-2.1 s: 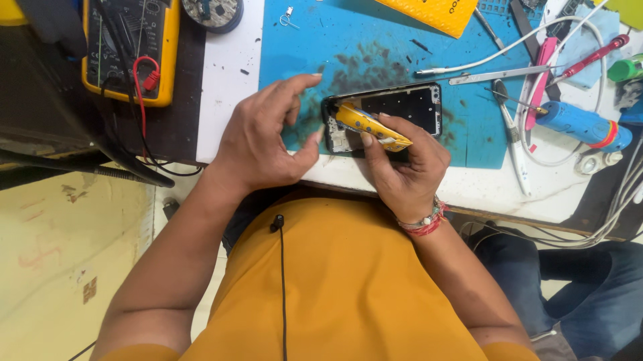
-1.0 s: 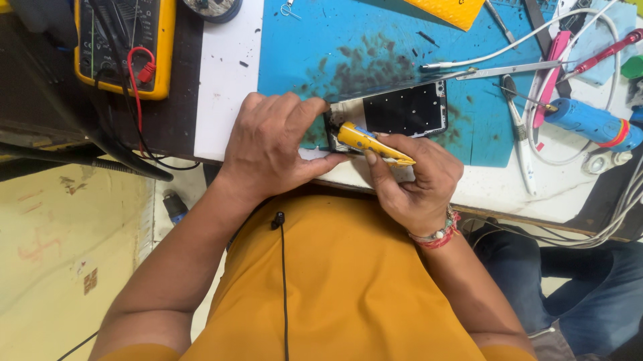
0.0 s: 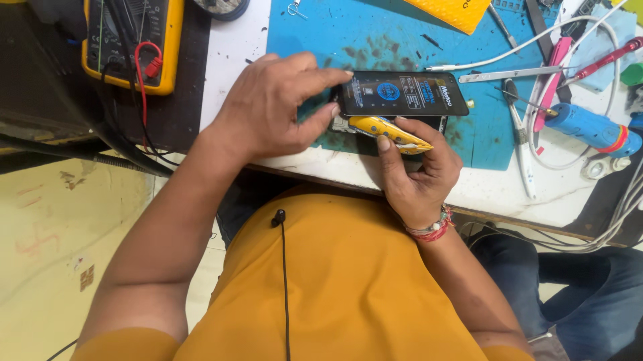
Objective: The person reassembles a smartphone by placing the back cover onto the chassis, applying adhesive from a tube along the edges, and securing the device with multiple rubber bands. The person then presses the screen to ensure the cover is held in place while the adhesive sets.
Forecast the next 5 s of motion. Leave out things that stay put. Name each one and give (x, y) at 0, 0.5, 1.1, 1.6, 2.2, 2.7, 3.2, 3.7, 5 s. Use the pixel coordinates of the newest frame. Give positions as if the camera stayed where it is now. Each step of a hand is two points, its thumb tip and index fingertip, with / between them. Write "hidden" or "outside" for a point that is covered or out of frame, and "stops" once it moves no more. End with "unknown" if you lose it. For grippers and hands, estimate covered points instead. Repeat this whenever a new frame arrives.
yellow adhesive tube: (386, 131) (380, 123) (378, 131) (376, 139) (376, 145) (375, 133) (393, 129) (435, 128) (526, 139)
phone screen panel with printed film: (402, 94) (402, 71) (402, 67) (401, 66) (400, 72) (396, 84) (401, 81) (402, 82) (407, 84)
left hand: (328, 111)/(343, 75) (338, 75)/(344, 62) (338, 71)/(343, 60) (339, 71)/(341, 59) (343, 77)/(341, 63) (346, 83)/(335, 65) (339, 81)/(336, 68) (341, 82)/(337, 70) (348, 82)/(341, 73)
right hand: (384, 137)/(401, 119) (379, 132)/(396, 115) (377, 138)/(391, 123) (376, 144)/(389, 130) (375, 150)/(387, 137) (378, 137)/(386, 120) (394, 136)/(401, 117) (435, 137)/(443, 117) (521, 138)/(535, 135)

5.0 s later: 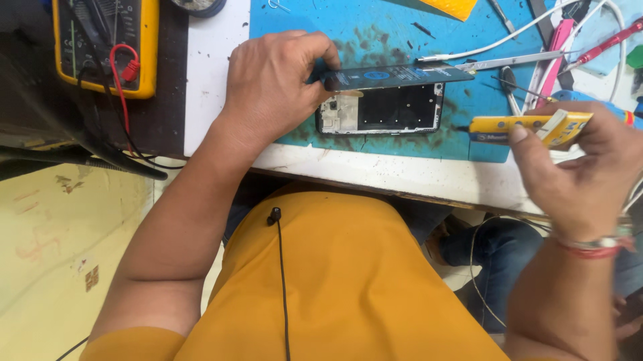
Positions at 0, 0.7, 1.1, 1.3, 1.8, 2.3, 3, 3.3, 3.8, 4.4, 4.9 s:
yellow adhesive tube: (524, 128) (502, 135) (502, 139) (498, 142) (501, 141) (499, 141) (500, 113) (499, 113) (500, 108) (502, 105) (521, 107)
right hand: (519, 127)/(533, 124) (501, 133)/(515, 128) (501, 140)/(513, 133) (498, 139)/(511, 136) (499, 139)/(511, 135) (496, 140)/(511, 134) (496, 114)/(515, 106) (494, 114)/(514, 106) (496, 110)/(515, 101) (495, 103)/(517, 95) (520, 107)/(533, 104)

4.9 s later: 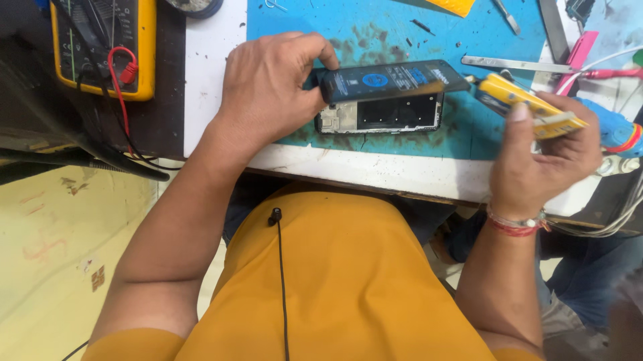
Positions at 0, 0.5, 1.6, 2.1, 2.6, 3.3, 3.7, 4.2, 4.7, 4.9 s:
yellow adhesive tube: (526, 104) (547, 110) (396, 156) (397, 157) (399, 157) (398, 157) (398, 158) (378, 185) (391, 176) (433, 124)
smartphone chassis: (380, 111) (381, 120) (375, 132) stops
phone screen panel with printed film: (395, 80) (387, 88) (375, 94) stops
left hand: (342, 86)/(324, 70) (355, 138)/(334, 80) (293, 107)/(323, 76) (296, 105)/(327, 75) (297, 107)/(329, 75) (298, 109)/(329, 79) (301, 108)/(331, 78) (311, 104)/(334, 80) (339, 122)/(364, 89) (358, 130)/(360, 68)
right hand: (526, 105)/(539, 101) (558, 120)/(554, 109) (394, 166)/(404, 139) (395, 168)/(403, 144) (397, 168)/(406, 146) (398, 167)/(407, 141) (397, 168)/(407, 144) (369, 186)/(391, 175) (381, 177)/(402, 153) (454, 125)/(443, 95)

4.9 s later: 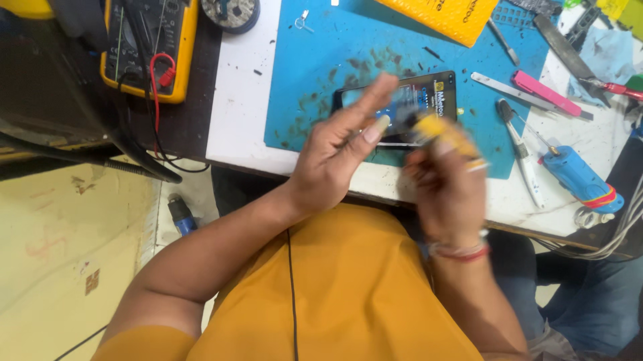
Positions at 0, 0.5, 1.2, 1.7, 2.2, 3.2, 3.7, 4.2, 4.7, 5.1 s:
smartphone chassis: (394, 135) (399, 133) (397, 112) (397, 112) (393, 124) (378, 112) (380, 112) (379, 113) (389, 127) (398, 130)
phone screen panel with printed film: (399, 102) (401, 105) (408, 79) (414, 75) (393, 99) (378, 107) (380, 107) (380, 110) (394, 110) (400, 126)
left hand: (377, 133)/(380, 79) (373, 155)/(374, 79) (365, 96)/(382, 70) (381, 84)/(384, 71) (357, 129)/(347, 121) (342, 150)/(332, 122) (345, 148)/(333, 120) (342, 138)/(334, 113) (361, 129)/(371, 109) (370, 140)/(385, 113)
right hand: (462, 135)/(451, 109) (459, 121)/(474, 105) (476, 119)/(483, 104) (442, 129)/(454, 114) (384, 141)/(390, 88) (373, 145)/(356, 103) (370, 147)/(357, 100) (362, 143)/(367, 100) (411, 140)/(434, 99) (417, 139)/(422, 119)

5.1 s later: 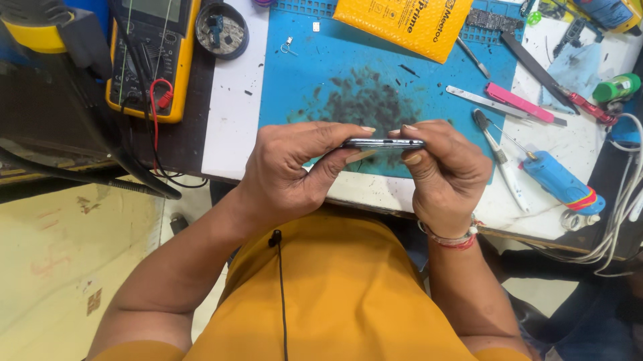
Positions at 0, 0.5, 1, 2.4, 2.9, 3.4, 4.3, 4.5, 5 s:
smartphone chassis: (383, 144) (388, 160) (366, 149) (345, 157) (362, 182) (380, 182) (367, 133) (365, 183) (439, 129)
phone screen panel with printed film: (383, 140) (388, 156) (368, 140) (345, 161) (360, 184) (378, 184) (367, 137) (365, 186) (438, 134)
green rubber band: hidden hidden hidden (384, 108) (457, 144) (398, 187) (399, 98) (420, 161) (490, 98)
left hand: (355, 154)/(367, 129) (367, 167)/(369, 146) (360, 156)/(371, 139) (342, 143)/(356, 123) (357, 163)/(377, 149) (373, 187)/(368, 176) (405, 131)/(430, 113) (395, 183)/(390, 159) (436, 111)/(450, 97)
right hand: (401, 153)/(406, 134) (394, 169)/(404, 144) (478, 97)/(468, 93) (395, 112)/(402, 92) (495, 147)/(522, 68) (403, 231)/(407, 186) (482, 80)/(435, 57) (438, 154)/(405, 113) (553, 126)/(580, 74)

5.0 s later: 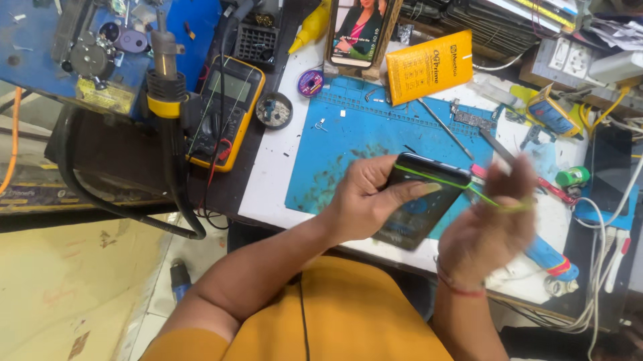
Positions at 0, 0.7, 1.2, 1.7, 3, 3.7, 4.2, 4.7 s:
smartphone chassis: (420, 202) (365, 231) (364, 233) (400, 216) (405, 211) (399, 205) (399, 218) (395, 208)
phone screen panel with printed film: (419, 204) (365, 232) (363, 234) (400, 216) (405, 208) (400, 203) (399, 215) (396, 205)
green rubber band: (452, 183) (400, 214) (386, 203) (389, 185) hidden hidden hidden hidden
left hand: (417, 188)/(426, 180) (392, 224)/(395, 221) (379, 210)/(382, 217) (366, 199)/(379, 161) (397, 214)/(406, 199) (397, 207)/(402, 201) (386, 220)/(395, 211) (391, 216)/(404, 195)
right hand: (497, 206)/(507, 174) (423, 211)/(425, 196) (414, 224)/(418, 212) (418, 221)/(413, 206) (415, 228)/(421, 207) (416, 213)/(414, 200) (418, 221)/(415, 208) (427, 210)/(416, 201)

